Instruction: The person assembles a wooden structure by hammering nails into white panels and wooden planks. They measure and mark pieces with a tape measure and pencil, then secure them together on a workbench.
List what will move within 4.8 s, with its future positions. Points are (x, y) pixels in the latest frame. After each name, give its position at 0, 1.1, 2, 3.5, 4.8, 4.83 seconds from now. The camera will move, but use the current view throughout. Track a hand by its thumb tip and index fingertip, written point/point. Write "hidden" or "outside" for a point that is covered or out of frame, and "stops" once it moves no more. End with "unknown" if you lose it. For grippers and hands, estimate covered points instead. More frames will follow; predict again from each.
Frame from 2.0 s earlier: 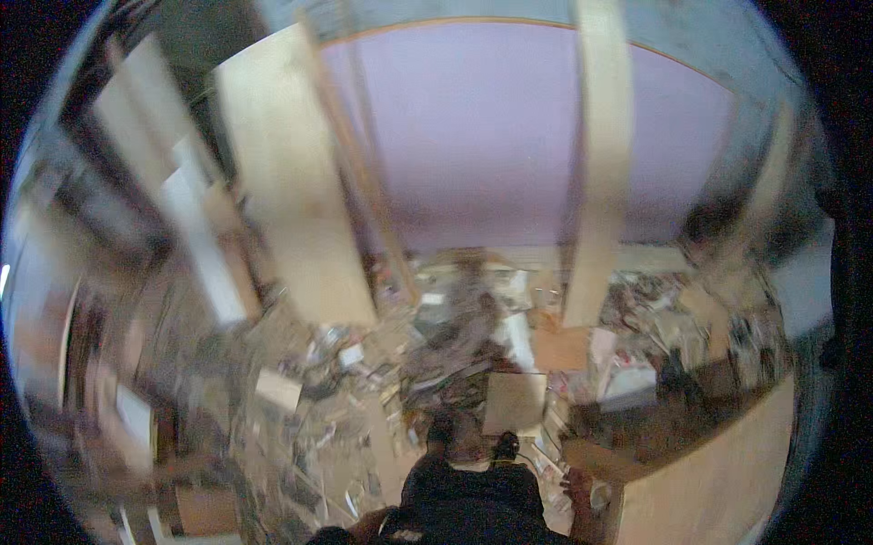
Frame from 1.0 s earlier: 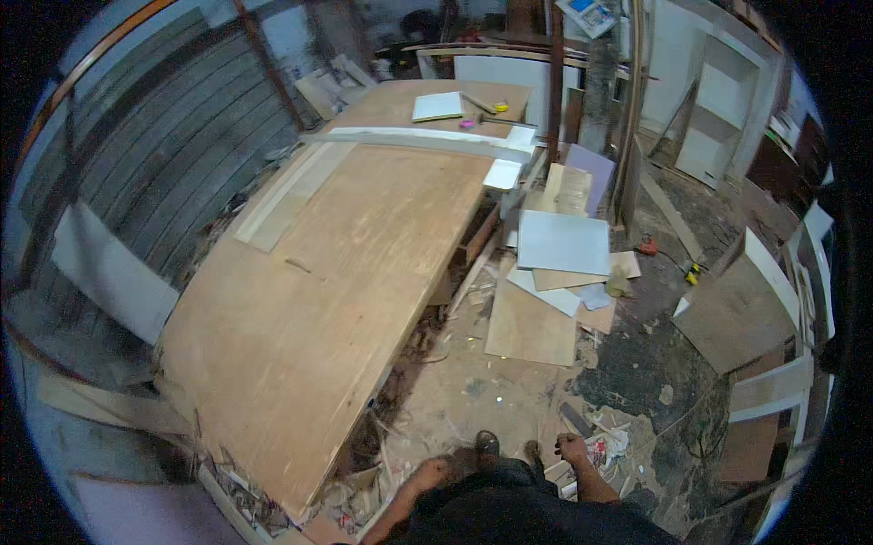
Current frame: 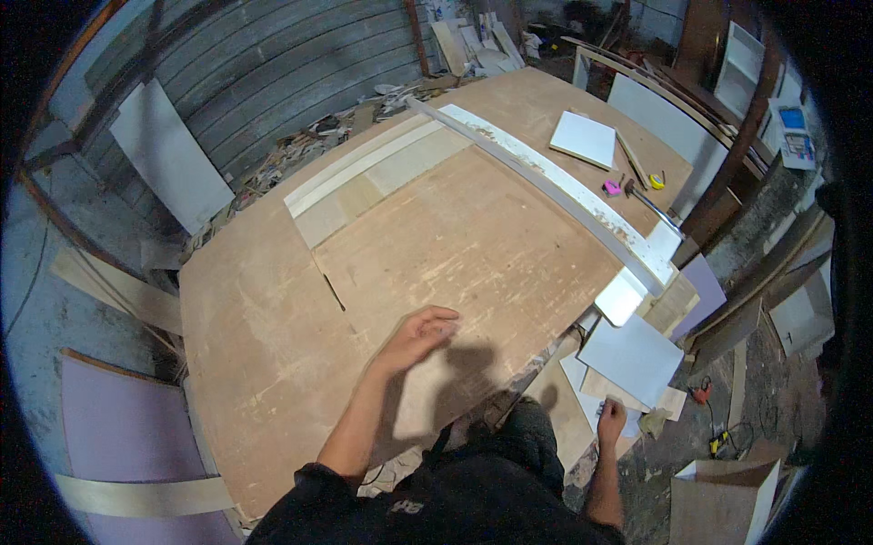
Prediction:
wide pale plywood board: (378, 185) (378, 181) (253, 369) hidden (280, 371) (280, 371)
bunch of narrow plywood strips: (359, 161) (359, 161) (359, 161) (381, 155) (401, 177) (404, 173)
left hand: (451, 330)/(457, 318) (304, 225)/(299, 243) (299, 473)/(284, 462) (335, 209)/(328, 176) (382, 224)/(363, 196) (379, 223)/(362, 196)
right hand: (608, 402)/(606, 402) (466, 287)/(473, 286) (481, 256)/(481, 251) (465, 317)/(465, 309) (453, 312)/(449, 304) (451, 310)/(448, 302)

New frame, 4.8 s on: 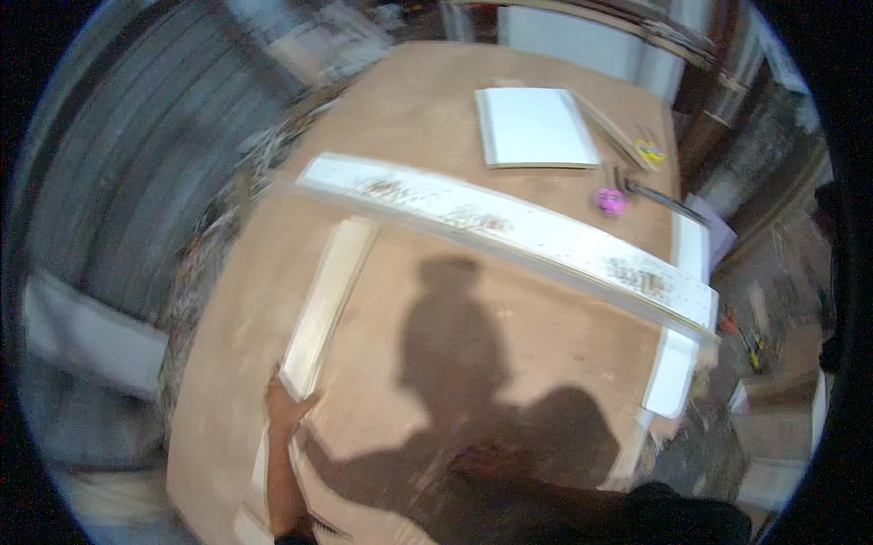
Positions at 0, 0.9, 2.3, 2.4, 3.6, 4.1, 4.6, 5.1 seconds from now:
bunch of narrow plywood strips: (308, 341) outside stops
T-shaped white and plywood saw fence: (511, 229) (511, 229) (511, 229) (511, 229) (520, 292) (490, 336) (486, 341) (480, 332)
steel claw hammer: (659, 199) (659, 199) (659, 199) (659, 199) (626, 171) (657, 169) (650, 343) (628, 363)
left hand: (319, 398)/(278, 368) outside (621, 478)/(614, 470) (614, 471)/(612, 466) (742, 423)/(723, 405) (640, 533)/(670, 505) outside/(641, 526) (595, 544)/(638, 524)
right hand: (466, 470)/(456, 460) (556, 462)/(554, 455) (663, 190)/(673, 177) (663, 178)/(683, 162) (610, 180)/(603, 161) (639, 150)/(632, 159) (667, 387)/(661, 382) (649, 388)/(646, 380)

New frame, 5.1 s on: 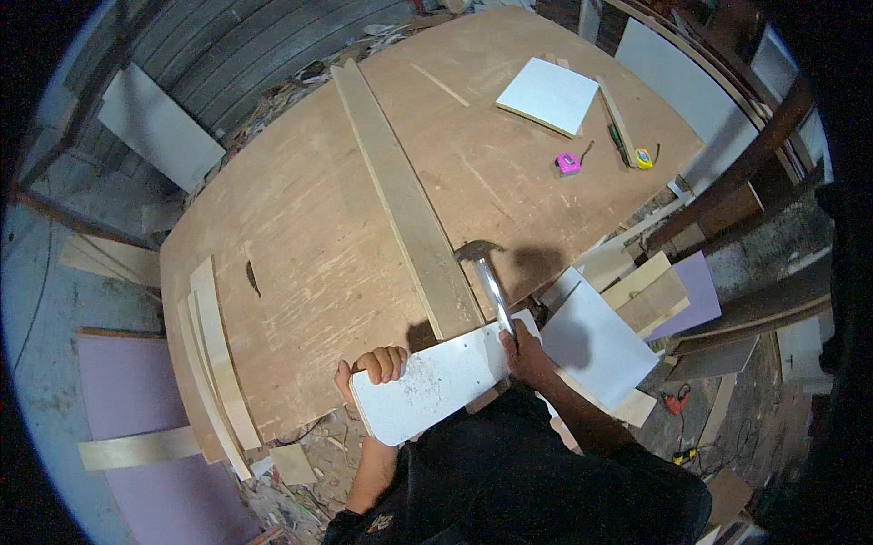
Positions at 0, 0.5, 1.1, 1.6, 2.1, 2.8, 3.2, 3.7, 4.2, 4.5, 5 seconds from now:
T-shaped white and plywood saw fence: (405, 202) (402, 199) (401, 194) (381, 217) (383, 220) (389, 212) (396, 199) (398, 203) (402, 204) (436, 219) (450, 218)
steel claw hammer: (492, 289) (452, 234) (482, 266) (461, 266) (434, 213) (466, 242) (466, 231) (463, 244) (451, 255) (512, 238) (580, 236)
left hand: (337, 360)/(376, 384) (332, 368)/(373, 392) (326, 377)/(365, 400) (325, 423)/(344, 408) (340, 414)/(351, 412) (343, 419)/(351, 421) (375, 420)/(345, 394) (432, 421)/(376, 358) (451, 409)/(395, 345) (573, 365)/(512, 284) (617, 335)/(592, 274)
right hand: (504, 332)/(511, 328) (466, 272)/(473, 268) (498, 300)/(499, 285) (500, 274)/(481, 256) (476, 211)/(454, 202) (489, 266)/(489, 263) (481, 262)/(487, 248) (462, 270)/(467, 260) (463, 278)/(467, 283) (531, 257)/(527, 258) (606, 290)/(602, 274)

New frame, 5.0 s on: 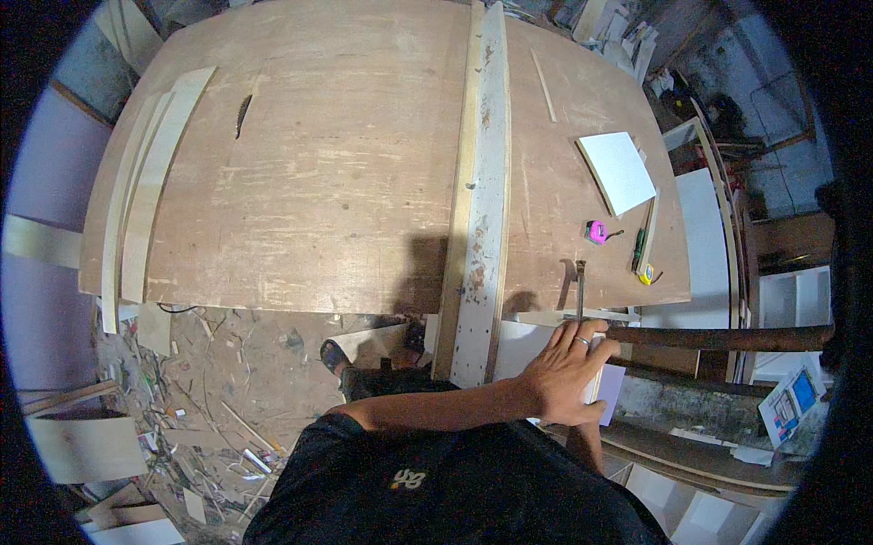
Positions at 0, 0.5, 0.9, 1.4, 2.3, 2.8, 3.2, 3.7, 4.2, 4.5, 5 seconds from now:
T-shaped white and plywood saw fence: (480, 198) (497, 174) (477, 172) (310, 279) (352, 239) (358, 239) (359, 240) (363, 239) (354, 244) (321, 267) (312, 277)
steel claw hammer: (581, 297) (559, 257) (517, 249) (509, 284) (302, 214) (297, 246) (293, 231) (298, 212) (325, 222) (338, 202) (362, 183)
left hand: (594, 402)/(611, 345) (456, 405)/(447, 304) (356, 388)/(333, 358) (327, 501)/(322, 467) (319, 519)/(325, 511) (309, 524)/(320, 520) (311, 525)/(318, 520) (310, 530)/(318, 522) (317, 516)/(323, 510) (325, 505)/(338, 499) (325, 503)/(336, 495)
right hand: (574, 354)/(573, 337) (591, 279)/(577, 257) (521, 257)/(526, 251) (523, 268)/(526, 268) (237, 240)/(257, 237) (247, 284)/(262, 282) (239, 266)/(254, 267) (241, 238)/(254, 239) (270, 228)/(275, 225) (292, 184)/(299, 176) (353, 143)/(352, 152)

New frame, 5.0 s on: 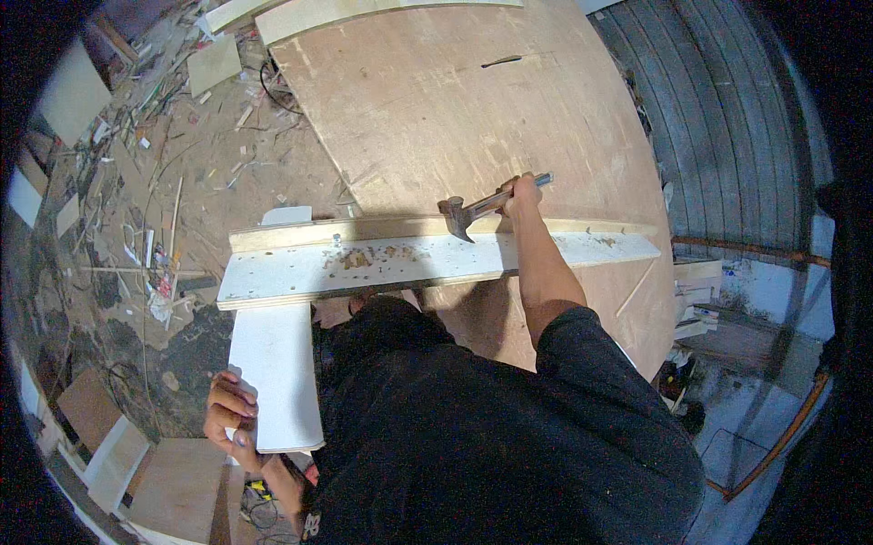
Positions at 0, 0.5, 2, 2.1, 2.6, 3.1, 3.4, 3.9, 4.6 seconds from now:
T-shaped white and plywood saw fence: (443, 255) (468, 252) (518, 302) (519, 305) (490, 271) (479, 255) (459, 266) (430, 290) (430, 289)
steel claw hammer: (491, 204) (477, 201) (614, 371) (586, 391) (495, 428) (570, 378) (563, 279) (505, 259) (507, 260)
left hand: (244, 435)/(248, 424) (231, 429)/(232, 426) (197, 380)/(216, 350) (196, 338)/(216, 319) (161, 157)/(171, 174) (94, 215)/(120, 214) (67, 272)/(87, 280) (37, 286)/(55, 286) (39, 280)/(59, 282)
right hand: (523, 176)/(515, 180) (520, 165)/(518, 172) (675, 397)/(656, 387) (634, 399)/(613, 391) (503, 446)/(498, 427) (534, 406)/(566, 394) (585, 314)/(586, 289) (545, 262)/(533, 249) (553, 269)/(540, 253)

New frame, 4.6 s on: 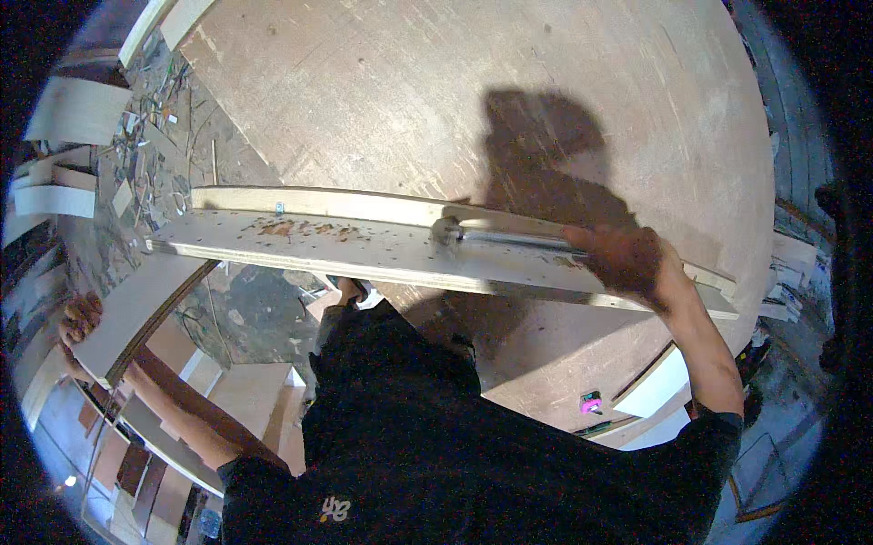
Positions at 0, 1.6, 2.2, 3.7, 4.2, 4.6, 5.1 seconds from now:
T-shaped white and plywood saw fence: (439, 252) (502, 182) (512, 176) (544, 170) (494, 135) (481, 117) (457, 110)
steel claw hammer: (516, 240) (476, 275) (497, 293) (362, 233) (435, 251) (398, 249) (399, 256)
left hand: (66, 345)/(77, 340) (112, 30)/(126, 15) (120, 21)/(134, 9) (133, 1)/outside outside outside outside
right hand: (583, 261)/(567, 234) (440, 301)/(455, 298) (441, 306)/(453, 304) (352, 278)/(373, 266) (418, 297)/(434, 282) (417, 303)/(433, 277) (419, 305)/(440, 280)

